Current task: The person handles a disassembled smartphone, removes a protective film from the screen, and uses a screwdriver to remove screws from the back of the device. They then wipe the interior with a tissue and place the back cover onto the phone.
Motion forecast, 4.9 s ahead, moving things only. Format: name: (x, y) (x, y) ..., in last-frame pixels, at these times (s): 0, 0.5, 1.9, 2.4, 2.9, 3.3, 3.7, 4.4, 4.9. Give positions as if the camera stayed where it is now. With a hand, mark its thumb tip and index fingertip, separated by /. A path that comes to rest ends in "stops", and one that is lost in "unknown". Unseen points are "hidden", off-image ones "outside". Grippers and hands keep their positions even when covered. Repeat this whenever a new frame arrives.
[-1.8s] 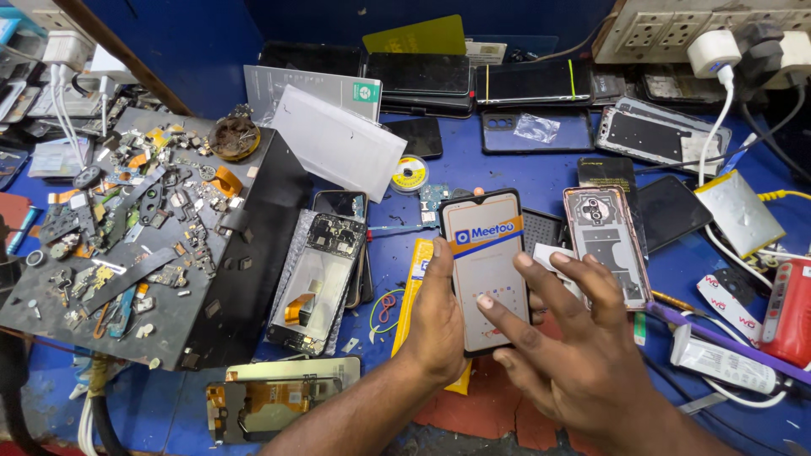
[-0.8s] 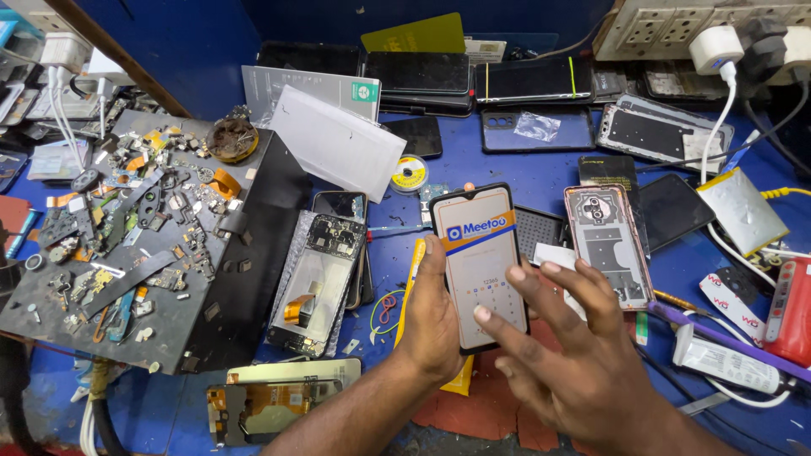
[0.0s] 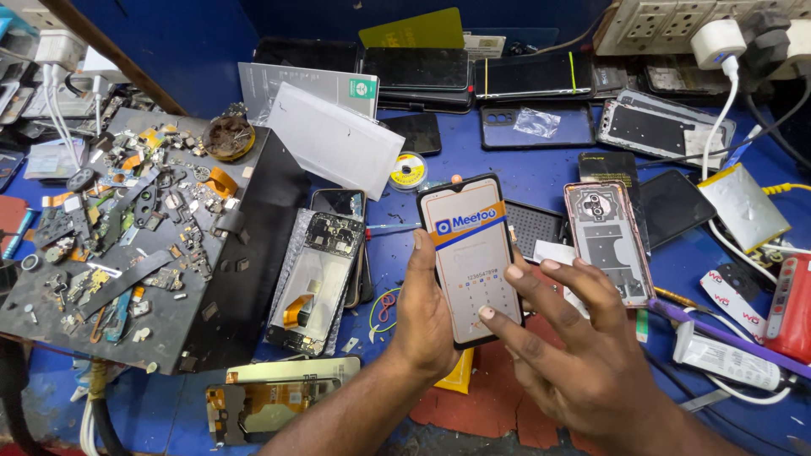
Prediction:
smartphone with back cover removed: (471, 261) (488, 275) (452, 244) (470, 275) (486, 287) (488, 288) (480, 284) (489, 271) (484, 272)
small black speaker module: hidden hidden (568, 292) (521, 340) (493, 362) (483, 360) (475, 353) (488, 334) (485, 336)
left hand: (411, 233)/(501, 239) (430, 249)/(524, 258) (430, 216)/(467, 209) (413, 224)/(492, 221) (434, 224)/(508, 244) (440, 229)/(512, 256) (427, 225)/(502, 258) (449, 248)/(525, 270) (444, 254)/(518, 277)
right hand: (523, 350)/(491, 321) (517, 326)/(503, 285) (579, 297)/(587, 292) (540, 351)/(533, 332) (526, 360)/(515, 345) (515, 373)/(501, 353) (497, 383)/(486, 356) (504, 362)/(499, 337) (495, 365)/(492, 342)

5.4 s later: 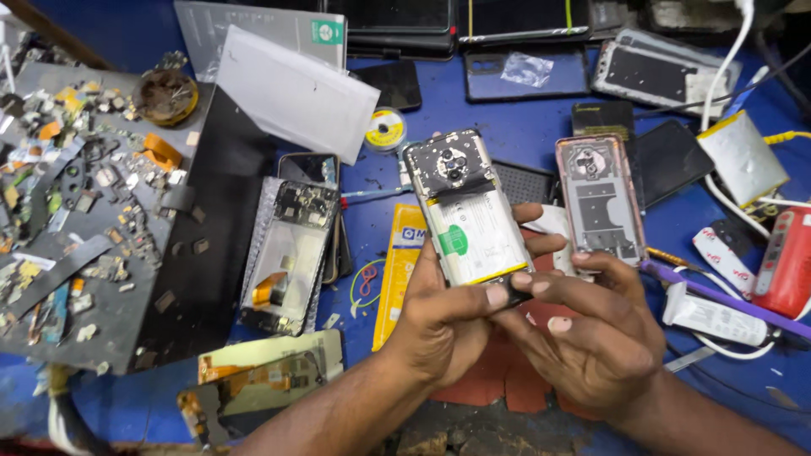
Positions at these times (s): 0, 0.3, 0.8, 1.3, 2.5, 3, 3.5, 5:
smartphone with back cover removed: (468, 219) (457, 203) (463, 216) (419, 186) (409, 294) (408, 294) (412, 297) (404, 299)
gold precision screwdriver: (669, 257) (669, 257) (669, 257) (669, 257) (510, 376) (495, 382) (515, 387) (571, 335)
small black speaker module: (507, 291) (504, 274) (504, 294) (476, 260) (462, 339) (462, 339) (465, 338) (459, 343)
left hand: (492, 290)/(513, 209) (489, 285)/(499, 195) (504, 304)/(497, 215) (473, 274)/(448, 170) (453, 352)/(432, 272) (453, 352)/(430, 272) (460, 350)/(429, 276) (450, 354)/(425, 273)
right hand: (498, 318)/(555, 324) (549, 287)/(607, 253) (520, 288)/(532, 222) (710, 200)/(724, 184) (500, 388)/(531, 360) (493, 389)/(513, 368) (491, 384)/(512, 358) (552, 332)/(564, 285)

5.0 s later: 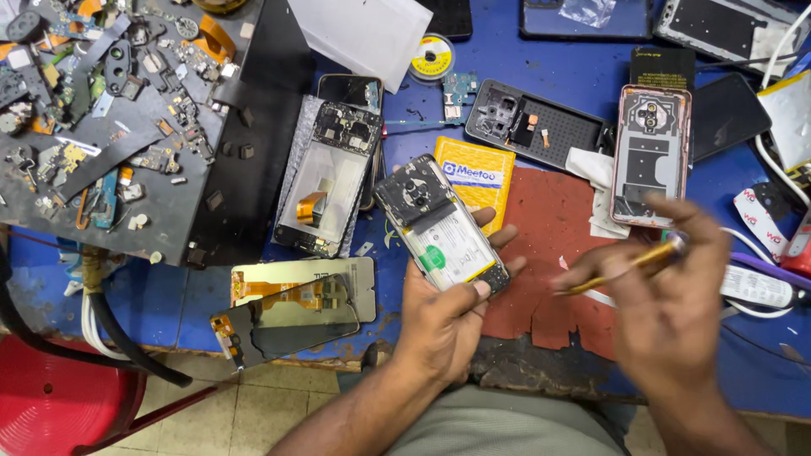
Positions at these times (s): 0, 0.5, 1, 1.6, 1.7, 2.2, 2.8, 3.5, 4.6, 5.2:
smartphone with back cover removed: (442, 232) (319, 230) (328, 256) (480, 286) (498, 298) (517, 305) (495, 296) stops
gold precision screwdriver: (623, 269) (463, 303) (630, 358) (558, 329) (577, 335) (579, 340) (634, 225) (587, 209) (561, 294) (559, 297)
yellow Meetoo packet: (474, 190) (460, 212) (524, 304) (505, 314) stops
small black speaker module: (493, 279) (404, 270) (409, 298) (538, 316) (559, 323) (555, 312) (550, 297) stops
left hand: (483, 288)/(462, 210) (396, 287)/(342, 196) (400, 318)/(354, 228) (465, 332)/(460, 247) (432, 321)/(429, 240) (498, 356)/(511, 268) (487, 354)/(490, 253) (456, 297)/(465, 280) (478, 308)/(472, 300) (477, 308)/(472, 302)
right hand: (594, 271)/(612, 227) (479, 298)/(469, 262) (624, 332)/(592, 298) (517, 349)/(530, 283) (535, 349)/(540, 286) (556, 367)/(552, 302) (633, 225)/(635, 219) (583, 212)/(621, 183) (562, 300)/(609, 279) (561, 300)/(608, 282)

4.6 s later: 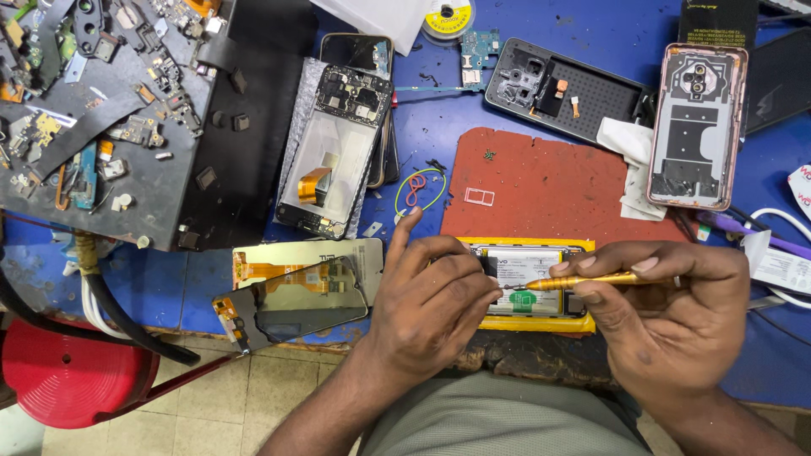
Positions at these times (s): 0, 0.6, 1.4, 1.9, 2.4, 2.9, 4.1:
gold precision screwdriver: (589, 280) (587, 283) (584, 287) (670, 261) (636, 261) (630, 265) (622, 250)
left hand: (496, 292)/(490, 285) (496, 293)/(491, 287) (492, 291)/(488, 286) (462, 286)/(481, 266) (501, 325)/(510, 297) stops
right hand: (589, 286)/(646, 265) (588, 286)/(644, 269) (582, 292)/(634, 268) (652, 269)/(714, 240) (615, 272)/(637, 252) (599, 274)/(625, 253) (591, 275)/(601, 243)

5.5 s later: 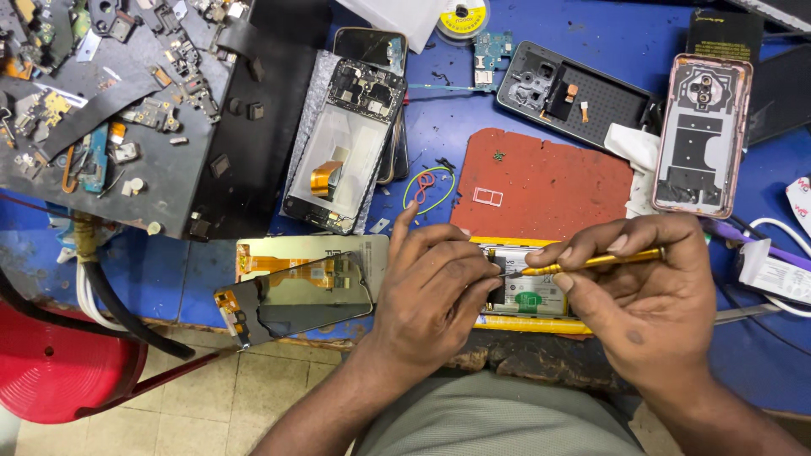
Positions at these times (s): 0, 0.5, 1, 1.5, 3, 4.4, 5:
gold precision screwdriver: (588, 262) (579, 287) (630, 337) (599, 332) (588, 342) (611, 180) (594, 261)
left hand: (496, 280)/(491, 270) (504, 295)/(500, 265) (516, 330)/(518, 283) (515, 329)/(518, 282) (516, 328)/(519, 280) (489, 277)/(490, 261) (501, 292)/(497, 279)
right hand: (571, 279)/(618, 247) (561, 295)/(609, 268) (624, 360)/(664, 342) (598, 358)/(632, 337) (592, 359)/(609, 337) (594, 191)/(632, 166) (577, 277)/(621, 239)

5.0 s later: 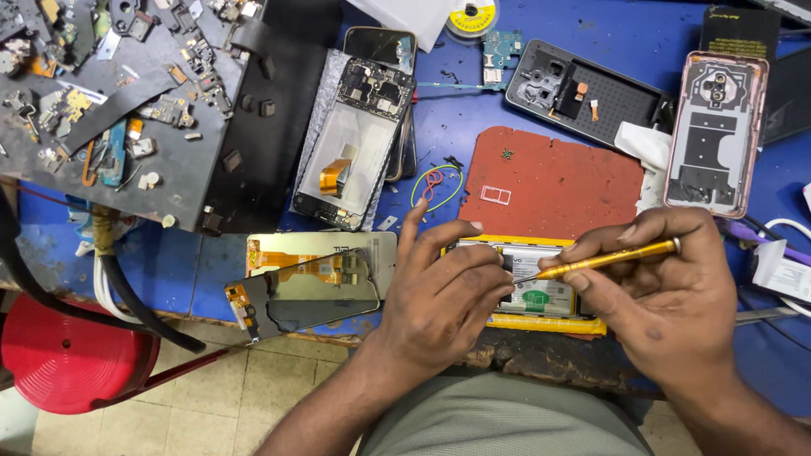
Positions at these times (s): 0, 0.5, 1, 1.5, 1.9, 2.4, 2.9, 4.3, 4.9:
smartphone with back cover removed: (523, 281) (523, 281) (539, 282) (541, 282) (539, 283) (540, 283) (540, 283) (525, 282) (539, 283)
gold precision screwdriver: (603, 260) (589, 295) (674, 267) (660, 266) (661, 270) (655, 260) (675, 223) (597, 276) (673, 307)
left hand: (508, 290)/(504, 277) (504, 286)/(503, 277) (525, 326)/(532, 284) (525, 326)/(529, 284) (523, 326)/(529, 284) (524, 327)/(530, 285) (526, 326)/(532, 282) (503, 280)/(498, 274) (525, 328)/(532, 289)
right hand: (586, 276)/(631, 238) (562, 298)/(612, 277) (649, 276)/(680, 254) (629, 279)/(645, 258) (622, 281)/(645, 265) (620, 275)/(637, 254) (637, 232)/(678, 196) (571, 285)/(622, 257) (653, 314)/(694, 295)

